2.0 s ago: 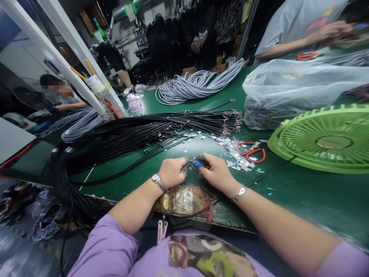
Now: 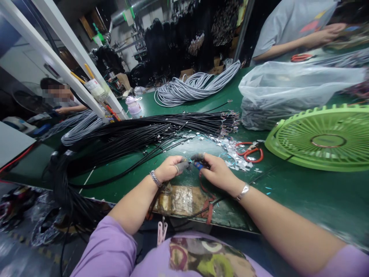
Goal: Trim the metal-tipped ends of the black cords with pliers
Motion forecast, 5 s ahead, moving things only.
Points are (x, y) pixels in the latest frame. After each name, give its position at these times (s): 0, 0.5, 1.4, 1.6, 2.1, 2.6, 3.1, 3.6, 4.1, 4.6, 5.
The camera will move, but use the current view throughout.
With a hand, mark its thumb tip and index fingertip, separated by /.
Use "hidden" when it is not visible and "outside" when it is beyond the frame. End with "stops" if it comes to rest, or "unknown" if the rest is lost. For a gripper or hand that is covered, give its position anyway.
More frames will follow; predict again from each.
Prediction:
small dark cutting pliers: (203, 164) (200, 165) (200, 164) (200, 166) (204, 163) (225, 152) (206, 159) (203, 164) (208, 160) (201, 165) (201, 167)
left hand: (193, 163)/(185, 170) (183, 169)/(184, 168) (189, 171)/(186, 174) (188, 172)/(186, 175) (188, 166)/(182, 172) (191, 164)/(186, 170) (190, 166)/(185, 172) (187, 170)/(185, 173) (191, 170)/(186, 173) (195, 176)/(186, 178) (189, 173)/(184, 175)
right hand: (197, 165)/(193, 164) (197, 166)/(194, 168) (190, 171)/(197, 171) (194, 169)/(199, 169) (194, 164)/(192, 157) (210, 146)/(212, 146) (192, 160)/(196, 167) (191, 166)/(191, 162) (191, 163)/(193, 160) (184, 166)/(189, 167) (188, 172)/(197, 174)

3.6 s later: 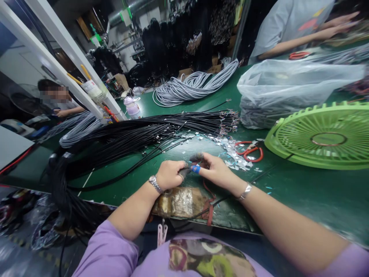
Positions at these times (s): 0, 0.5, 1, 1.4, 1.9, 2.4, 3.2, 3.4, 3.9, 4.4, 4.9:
small dark cutting pliers: (203, 165) (207, 160) (200, 166) (200, 168) (201, 171) (200, 166) (209, 157) (205, 160) (206, 164) (208, 162) (208, 159)
black metal-tipped cord: (188, 165) (189, 167) (185, 168) (186, 170) (190, 173) (190, 166) (187, 164) stops
left hand: (187, 171)/(185, 174) (190, 170)/(186, 173) (194, 177)/(186, 179) (189, 174)/(184, 176) (188, 177)/(185, 178) (191, 171)/(185, 174) (193, 166)/(183, 172) (194, 166)/(185, 173) (194, 168)/(187, 174) (192, 164)/(183, 170) (192, 166)/(184, 172)
right hand: (191, 167)/(190, 163) (190, 164)/(192, 160) (183, 167)/(189, 168) (188, 173)/(197, 175) (198, 175)/(200, 178) (192, 169)/(199, 170) (196, 153)/(194, 160) (192, 158)/(193, 167) (191, 163)/(193, 167) (193, 163)/(192, 163) (192, 164)/(191, 155)

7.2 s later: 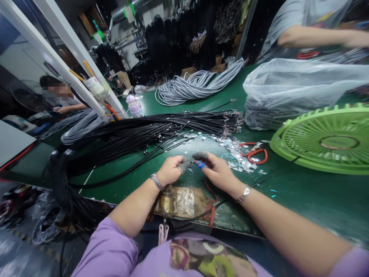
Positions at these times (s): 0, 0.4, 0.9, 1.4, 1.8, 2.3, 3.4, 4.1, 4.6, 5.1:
small dark cutting pliers: (206, 163) (206, 163) (205, 163) (205, 163) (206, 165) (204, 167) (206, 164) (203, 170) (203, 170) (211, 158)
left hand: (194, 163)/(185, 169) (194, 166)/(185, 171) (189, 167)/(185, 170) (188, 165)/(185, 170) (191, 169)/(186, 174) (188, 167)/(185, 169) (195, 162)/(187, 169) (195, 163)/(186, 168) (192, 167)/(188, 168) (192, 166)/(185, 171)
right hand: (197, 163)/(191, 159) (194, 161)/(194, 163) (191, 161)/(193, 166) (193, 162)/(193, 165) (192, 161)/(197, 170) (200, 167)/(190, 159) (202, 166)/(190, 152) (204, 168)/(186, 157) (204, 168)/(197, 167) (199, 158)/(198, 155)

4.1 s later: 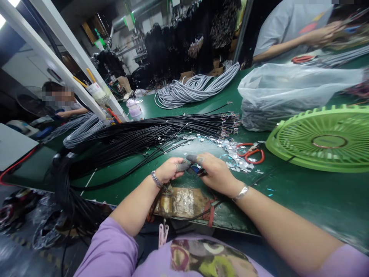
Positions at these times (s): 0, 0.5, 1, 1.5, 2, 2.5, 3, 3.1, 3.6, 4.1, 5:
small dark cutting pliers: (201, 170) (202, 171) (209, 159) (203, 177) (201, 181) (204, 163) (207, 169) (206, 172) (180, 252) (178, 251) (176, 251)
black metal-tipped cord: (191, 164) (188, 165) (188, 166) (189, 169) (191, 177) (172, 161) (91, 241) (111, 255) (152, 260) (161, 248) (163, 248)
pink clothespin: (164, 233) (164, 233) (164, 233) (164, 233) (164, 233) (164, 233) (164, 233) (164, 233) (165, 237) (166, 237) (164, 241)
left hand: (194, 164)/(185, 169) (191, 168)/(187, 169) (191, 166)/(184, 172) (191, 173)/(186, 177) (198, 187)/(186, 185) (178, 164)/(173, 165) (89, 241)/(98, 238) (110, 267)/(115, 257) (148, 270)/(155, 259) (157, 258)/(161, 250) (163, 260)/(166, 249)
right hand: (203, 168)/(185, 158) (203, 168)/(195, 168) (197, 158)/(197, 156) (203, 173)/(190, 173) (201, 184)/(204, 187) (196, 165)/(196, 168) (197, 170)/(193, 170) (194, 174)/(191, 174) (162, 238)/(168, 250) (165, 226)/(167, 237) (163, 228)/(166, 235)

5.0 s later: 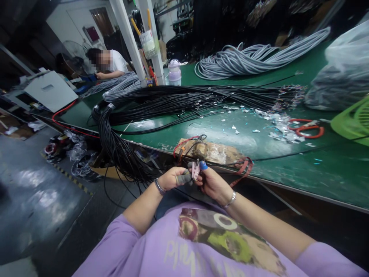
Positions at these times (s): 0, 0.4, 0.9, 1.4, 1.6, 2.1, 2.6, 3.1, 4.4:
small dark cutting pliers: (204, 179) (207, 180) (205, 187) (234, 164) (230, 137) (245, 120) (237, 122) (251, 115) (262, 112)
black metal-tipped cord: (190, 178) (192, 185) (191, 188) (154, 199) hidden hidden hidden hidden hidden
small bunch of black cords: (178, 124) (178, 124) (178, 124) (178, 124) (178, 124) (178, 124) (205, 115) (206, 118) (218, 124)
left hand: (193, 180)/(189, 182) (191, 185)/(186, 188) (192, 191)/(184, 192) (147, 204)/(152, 204) (144, 191)/(148, 192) (175, 128)/(176, 129) (207, 114)/(209, 109) (215, 113)/(214, 113) (243, 116)/(234, 122)
right hand: (197, 161)/(194, 171) (205, 164)/(198, 176) (197, 191)/(199, 196) (232, 163)/(225, 172) (226, 139)/(213, 136) (249, 120)/(241, 121) (241, 123)/(234, 122) (240, 113)/(236, 110) (244, 110)/(242, 115)

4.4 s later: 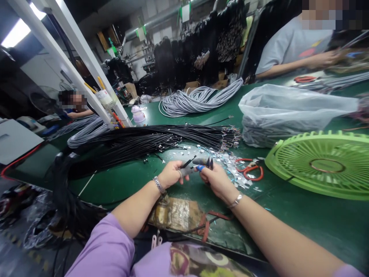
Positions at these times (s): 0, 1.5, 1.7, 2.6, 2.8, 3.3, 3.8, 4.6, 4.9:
small dark cutting pliers: (209, 165) (199, 174) (199, 175) (198, 172) (202, 170) (201, 172) (202, 177) (206, 166) (202, 169)
small bunch of black cords: (185, 165) (187, 165) (186, 165) (180, 161) (179, 160) (183, 167) (185, 168) (180, 158) (180, 160)
left hand: (196, 170)/(192, 172) (182, 169)/(183, 167) (183, 169)/(182, 170) (190, 168)/(183, 171) (189, 167)/(182, 170) (193, 174)/(185, 175) (192, 173)/(186, 176) (190, 163)/(184, 168) (189, 162)/(184, 169)
right hand: (194, 164)/(196, 167) (189, 169)/(194, 176) (189, 170)/(194, 177) (195, 172)/(190, 172) (196, 171)/(191, 164) (197, 173)/(197, 175) (192, 175)/(196, 177) (196, 164)/(195, 164) (196, 171)/(190, 167)

